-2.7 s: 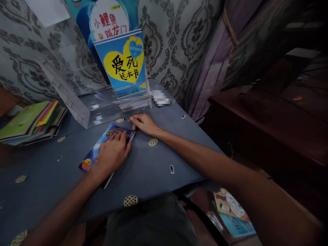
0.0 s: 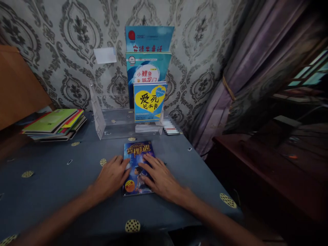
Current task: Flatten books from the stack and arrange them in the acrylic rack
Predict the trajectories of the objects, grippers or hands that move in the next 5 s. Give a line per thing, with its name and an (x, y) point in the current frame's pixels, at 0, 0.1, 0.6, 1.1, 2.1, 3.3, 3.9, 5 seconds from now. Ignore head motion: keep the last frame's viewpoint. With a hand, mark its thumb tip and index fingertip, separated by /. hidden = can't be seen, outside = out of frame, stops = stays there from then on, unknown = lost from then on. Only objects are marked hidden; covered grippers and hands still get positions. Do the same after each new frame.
dark blue book with gold title: (139, 167) (145, 165) (163, 159) (166, 161) (163, 158) stops
green book with girl on the cover: (50, 120) (50, 120) (50, 120) (50, 120) (54, 119) (57, 132) (77, 156) (122, 181)
left hand: (128, 166)/(129, 162) (134, 166)/(135, 162) (152, 164)/(151, 158) (131, 161)/(131, 158) (56, 130)/(53, 124) (48, 150)/(60, 137) (70, 176)/(82, 164) (126, 168)/(133, 161)
right hand: (142, 177)/(138, 165) (148, 174)/(143, 162) (162, 158)/(157, 151) (156, 151)/(152, 146) (141, 151)/(139, 145) (141, 151)/(140, 145) (153, 134)/(147, 135) (136, 164)/(131, 158)

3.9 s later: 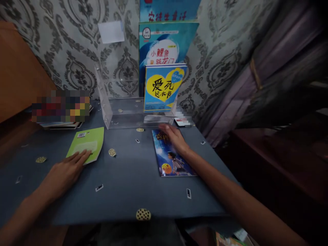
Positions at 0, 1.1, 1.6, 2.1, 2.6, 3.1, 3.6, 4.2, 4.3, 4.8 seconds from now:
green book with girl on the cover: (86, 146) (132, 172) (132, 173) (131, 173) (131, 173) (132, 173) (132, 172) stops
left hand: (80, 164)/(91, 153) (135, 160)/(142, 153) (125, 149)/(132, 143) (123, 148)/(129, 143) (125, 148)/(130, 143) (124, 159)/(131, 152) (125, 201)/(134, 190) (126, 205)/(133, 180) (126, 205)/(134, 181) (123, 208)/(138, 192)
right hand: (164, 125)/(157, 126) (146, 156)/(140, 149) (134, 166)/(129, 159) (133, 160)/(133, 147) (137, 159)/(137, 149) (137, 164)/(138, 155) (138, 165)/(138, 154) (140, 165)/(138, 155) (140, 165)/(138, 155) (139, 174)/(138, 167)

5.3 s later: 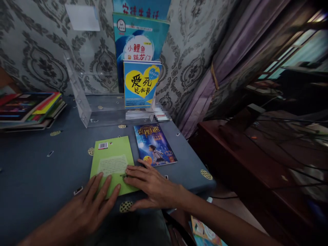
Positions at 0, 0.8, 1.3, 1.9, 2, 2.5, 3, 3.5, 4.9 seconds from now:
dark blue book with gold title: (154, 144) (154, 144) (154, 144) (154, 144) (154, 144) (154, 144) (156, 146) (151, 144) (139, 94)
green book with girl on the cover: (113, 166) (110, 138) (111, 119) (103, 165) (100, 172) (103, 174) (107, 172) stops
left hand: (106, 206)/(121, 188) (95, 140)/(99, 127) (97, 114)/(103, 117) (101, 142)/(101, 143) (103, 149)/(102, 148) (115, 143)/(116, 141) (140, 135)/(138, 127) (142, 131)/(138, 128) (128, 85)/(127, 80)
right hand: (129, 210)/(123, 182) (127, 140)/(124, 143) (125, 113)/(128, 122) (149, 131)/(148, 128) (150, 134)/(150, 128) (151, 129)/(152, 125) (152, 132)/(152, 127) (152, 128)/(153, 122) (149, 89)/(149, 86)

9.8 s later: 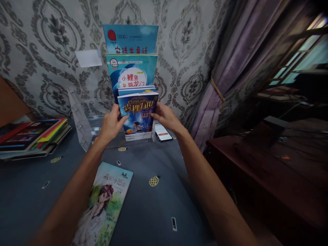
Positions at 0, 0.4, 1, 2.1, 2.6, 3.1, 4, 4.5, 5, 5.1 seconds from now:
dark blue book with gold title: (138, 114) (138, 116) (139, 121) (138, 125) (139, 125) (138, 125) (139, 125) (139, 126) stops
left hand: (128, 116)/(125, 110) (128, 117)/(123, 113) (128, 121)/(125, 116) (127, 123)/(123, 122) (127, 123)/(124, 121) (127, 123)/(123, 122) (127, 123)/(122, 122) (127, 126)/(122, 124) (118, 143)/(115, 144) (111, 153)/(111, 153)
right hand: (150, 116)/(146, 106) (150, 117)/(147, 109) (151, 121)/(148, 117) (151, 120)/(151, 118) (151, 120)/(150, 118) (151, 120)/(151, 118) (152, 120)/(152, 120) (153, 122)/(153, 122) (154, 123)/(155, 125) (153, 127)/(157, 130)

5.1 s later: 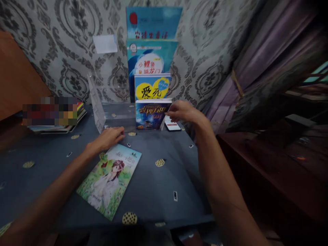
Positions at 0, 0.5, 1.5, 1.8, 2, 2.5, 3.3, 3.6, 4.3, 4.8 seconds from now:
green book with girl on the cover: (111, 179) (109, 181) (112, 179) (112, 179) (112, 179) (112, 178) (119, 163) stops
left hand: (124, 136)/(123, 136) (112, 148)/(117, 143) (112, 148)/(117, 144) (111, 145)/(115, 144) (111, 145)/(114, 143) (114, 145)/(114, 143) (113, 138)/(110, 140) (114, 142)/(115, 142) stops
right hand: (164, 116)/(168, 119) (124, 149)/(122, 148) (134, 167)/(133, 153) (136, 160)/(134, 147) (136, 158)/(137, 152) (140, 158)/(135, 154) (138, 145)/(132, 141) (140, 145)/(131, 143) (138, 180)/(129, 177) (110, 211)/(104, 192)

